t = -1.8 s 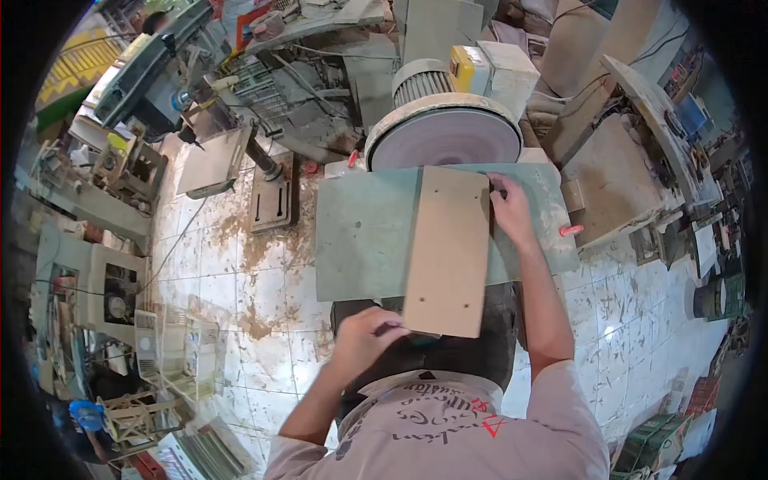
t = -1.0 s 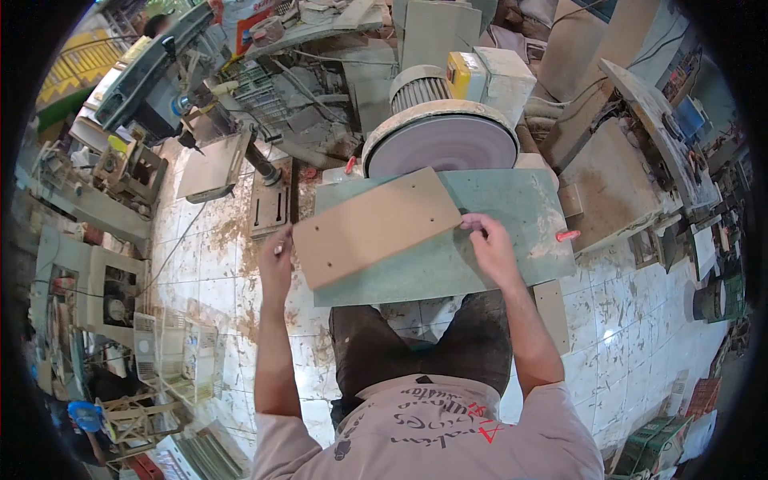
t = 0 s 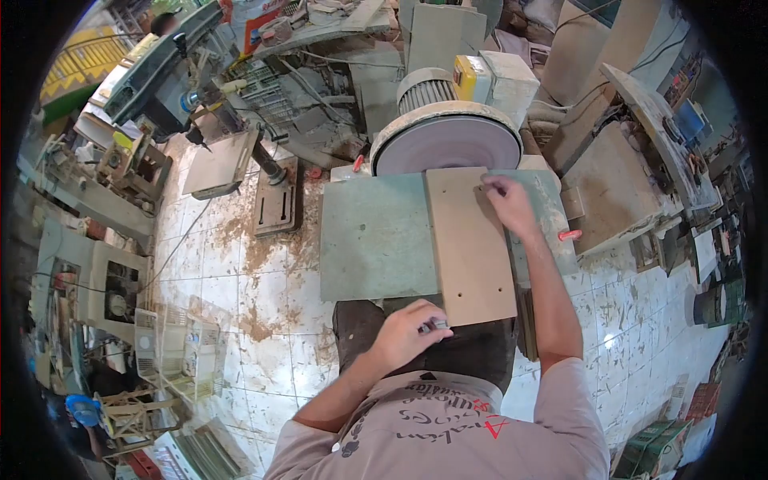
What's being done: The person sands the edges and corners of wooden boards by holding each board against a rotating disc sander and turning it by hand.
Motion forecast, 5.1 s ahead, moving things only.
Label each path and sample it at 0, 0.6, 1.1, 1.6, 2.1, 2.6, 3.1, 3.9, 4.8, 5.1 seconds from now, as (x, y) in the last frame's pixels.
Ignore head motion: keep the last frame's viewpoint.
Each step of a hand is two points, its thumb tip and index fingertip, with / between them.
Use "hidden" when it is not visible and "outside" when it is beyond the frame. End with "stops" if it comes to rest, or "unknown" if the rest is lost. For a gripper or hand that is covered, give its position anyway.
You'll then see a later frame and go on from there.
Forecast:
tan rectangular MDF board with drilled holes: (470, 246) (414, 265) (408, 257) (404, 249) (400, 242) (446, 253) (430, 249) (399, 241) (446, 265) (421, 285)
left hand: (447, 333)/(441, 320) (395, 308)/(404, 292) (328, 287)/(338, 264) (323, 290)/(325, 270) (317, 283)/(319, 262) (398, 332)/(395, 318) (367, 313)/(366, 298) (317, 279)/(318, 263) (455, 317)/(459, 309) (395, 319)/(414, 314)
right hand: (487, 190)/(488, 181) (400, 317)/(361, 281) (468, 266)/(468, 236) (483, 232)/(488, 210) (482, 229)/(481, 206) (494, 201)/(490, 183) (498, 207)/(492, 190) (480, 231)/(480, 206) (440, 252)/(455, 218) (455, 265)/(457, 240)

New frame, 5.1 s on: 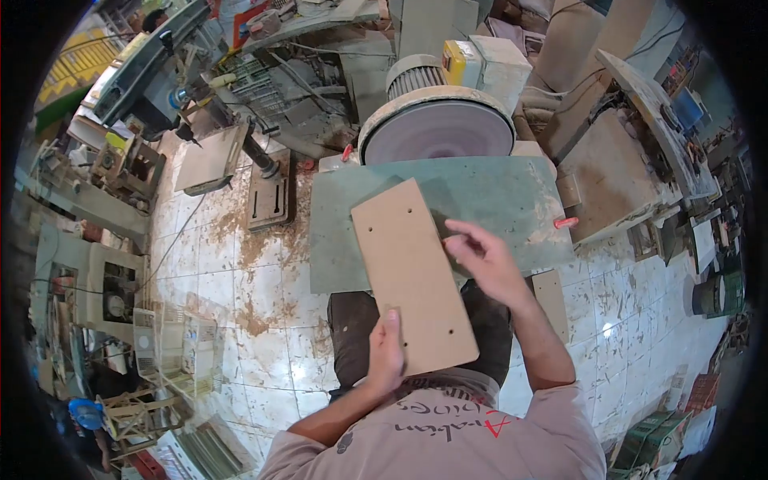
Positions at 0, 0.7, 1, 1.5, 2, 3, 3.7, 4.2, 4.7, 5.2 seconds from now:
tan rectangular MDF board with drilled holes: (412, 276) (394, 268) (398, 271) (391, 247) (386, 231) (410, 238) (375, 221) (444, 235) (447, 234) (574, 305)
left hand: (386, 311)/(406, 305) (381, 305)/(409, 318) (306, 321)/(305, 310) (307, 285)/(304, 273) (305, 265)/(302, 254) (336, 291)/(335, 285) (290, 240)/(291, 232) (396, 312)/(392, 305) (434, 308)/(438, 296) (493, 317)/(529, 300)
right hand: (445, 254)/(448, 229) (459, 241)/(471, 214) (478, 249)/(487, 230) (477, 234)/(477, 212) (471, 221)/(471, 197) (488, 195)/(482, 183) (464, 233)/(465, 204) (487, 188)/(485, 165) (489, 204)/(483, 192) (652, 313)/(637, 299)

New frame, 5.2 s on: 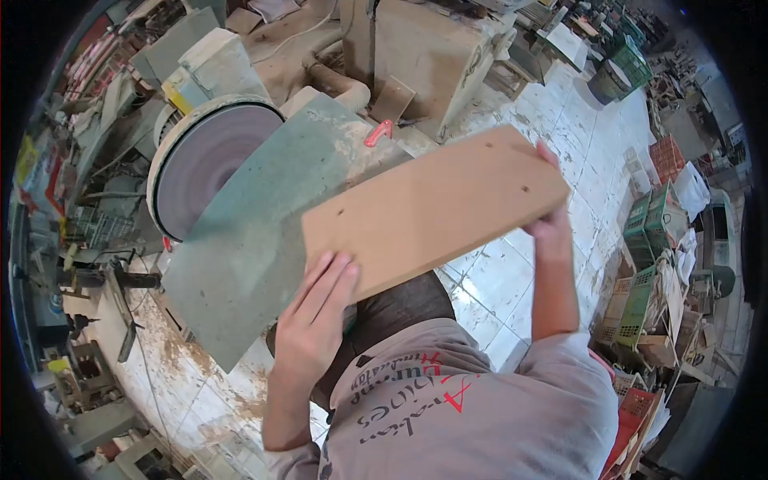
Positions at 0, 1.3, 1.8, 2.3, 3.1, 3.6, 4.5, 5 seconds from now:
tan rectangular MDF board with drilled holes: (434, 210) (460, 196) (454, 204) (454, 204) (454, 204) (454, 204) hidden hidden
tan rectangular MDF board with drilled holes: hidden hidden hidden (208, 304) (214, 293) (213, 293) (209, 342) (243, 281)
left hand: (340, 298)/(352, 262) (183, 355)/(175, 345) (177, 362)/(172, 353) (224, 334)/(211, 338) (255, 300)/(229, 314) (245, 305)/(229, 312) (264, 424)/(210, 385) (140, 430)/(106, 428)
right hand: (541, 147)/(510, 147) (498, 209)/(491, 208) (490, 235)/(487, 235) (363, 254)/(362, 253) (424, 239)/(420, 233) (473, 256)/(469, 248) (241, 192)/(221, 228) (280, 218)/(270, 192)

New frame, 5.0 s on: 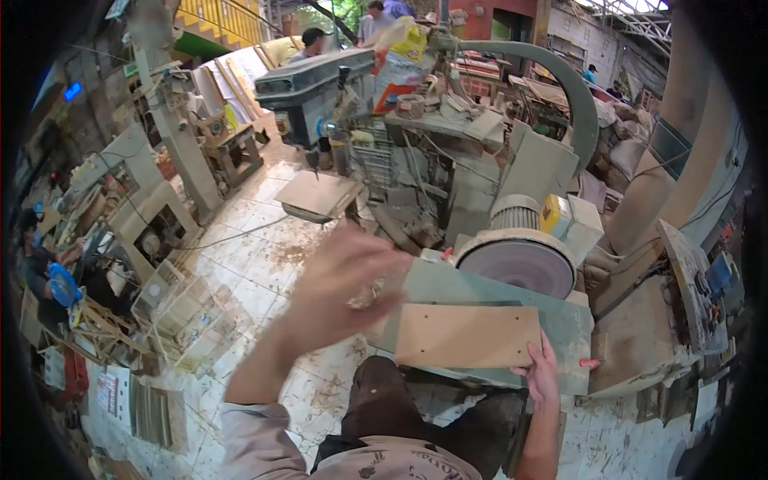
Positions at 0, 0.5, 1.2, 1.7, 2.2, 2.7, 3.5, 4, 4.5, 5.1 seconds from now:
tan rectangular MDF board with drilled holes: (468, 336) (468, 336) (466, 334) (459, 335) (442, 328) (441, 323) (441, 299) (444, 287) stops
left hand: (398, 300)/(405, 264) (304, 378)/(273, 298) (228, 478)/(179, 382) (388, 338)/(381, 308) (390, 337)/(385, 306) (391, 338)/(381, 301) (388, 313)/(384, 280) (385, 299)/(375, 271) (381, 295)/(375, 270) (388, 295)/(380, 268)
right hand: (531, 344)/(534, 325) (529, 345)/(530, 326) (510, 360)/(526, 325) (504, 368)/(526, 334) (492, 362)/(519, 332) (493, 360)/(516, 332) (486, 343)/(504, 317) (482, 328)/(505, 304) stops

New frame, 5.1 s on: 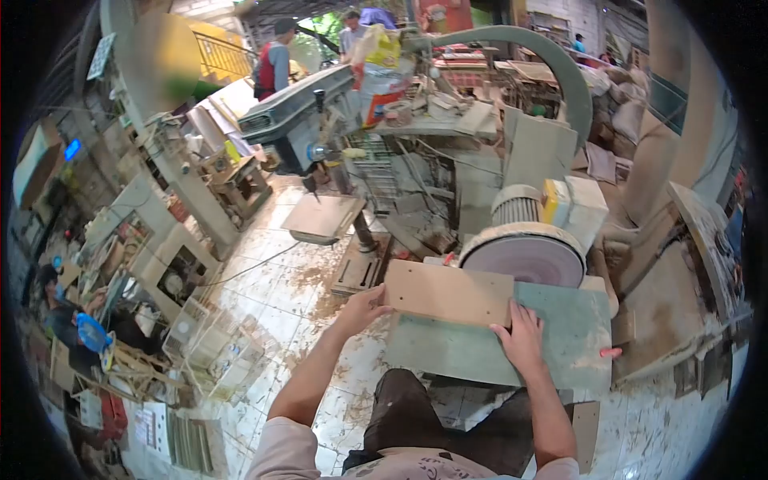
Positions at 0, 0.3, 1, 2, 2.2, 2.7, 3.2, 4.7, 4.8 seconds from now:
tan rectangular MDF board with drilled holes: (449, 294) (458, 295) (499, 300) (529, 304) (527, 301) (535, 290) (409, 299) (436, 290) (438, 290)
left hand: (391, 310)/(381, 283) (401, 313)/(394, 285) (442, 321)/(435, 293) (478, 328)/(470, 306) (479, 327)/(470, 306) (488, 345)/(487, 316) (332, 293)/(344, 280) (374, 306)/(370, 282) (376, 307)/(371, 283)
right hand: (492, 328)/(513, 301) (502, 330)/(523, 302) (544, 334)/(563, 307) (577, 338)/(591, 309) (575, 332)/(582, 309) (570, 303)/(586, 277) (451, 345)/(466, 315) (474, 324)/(490, 299) (475, 324)/(491, 299)

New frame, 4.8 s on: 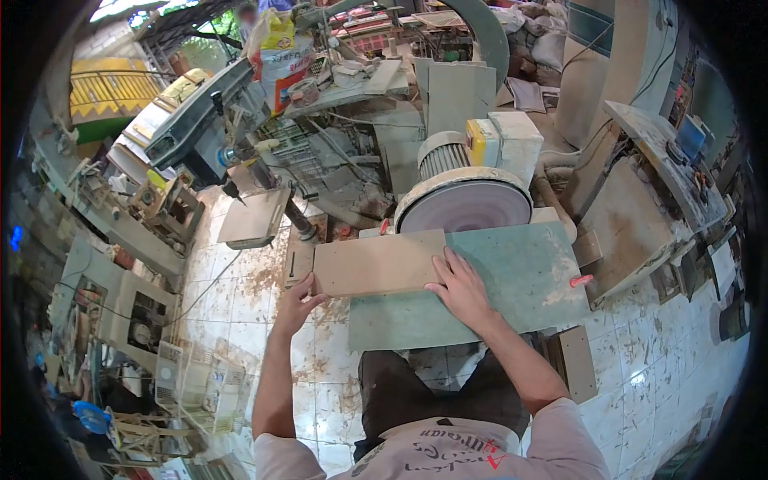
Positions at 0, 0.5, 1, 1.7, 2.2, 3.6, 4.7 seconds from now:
tan rectangular MDF board with drilled holes: (380, 263) (396, 261) (419, 258) (443, 257) (458, 256) (446, 256) (381, 262)
left hand: (324, 297)/(313, 274) (340, 297)/(330, 268) (365, 296)/(356, 268) (390, 293)/(378, 264) (408, 292)/(396, 265) (395, 294)/(381, 267) (326, 296)/(319, 278)
right hand: (429, 288)/(439, 258) (448, 285)/(456, 256) (474, 282)/(484, 250) (499, 278)/(507, 246) (515, 276)/(522, 244) (509, 277)/(512, 248) (445, 286)/(444, 259)

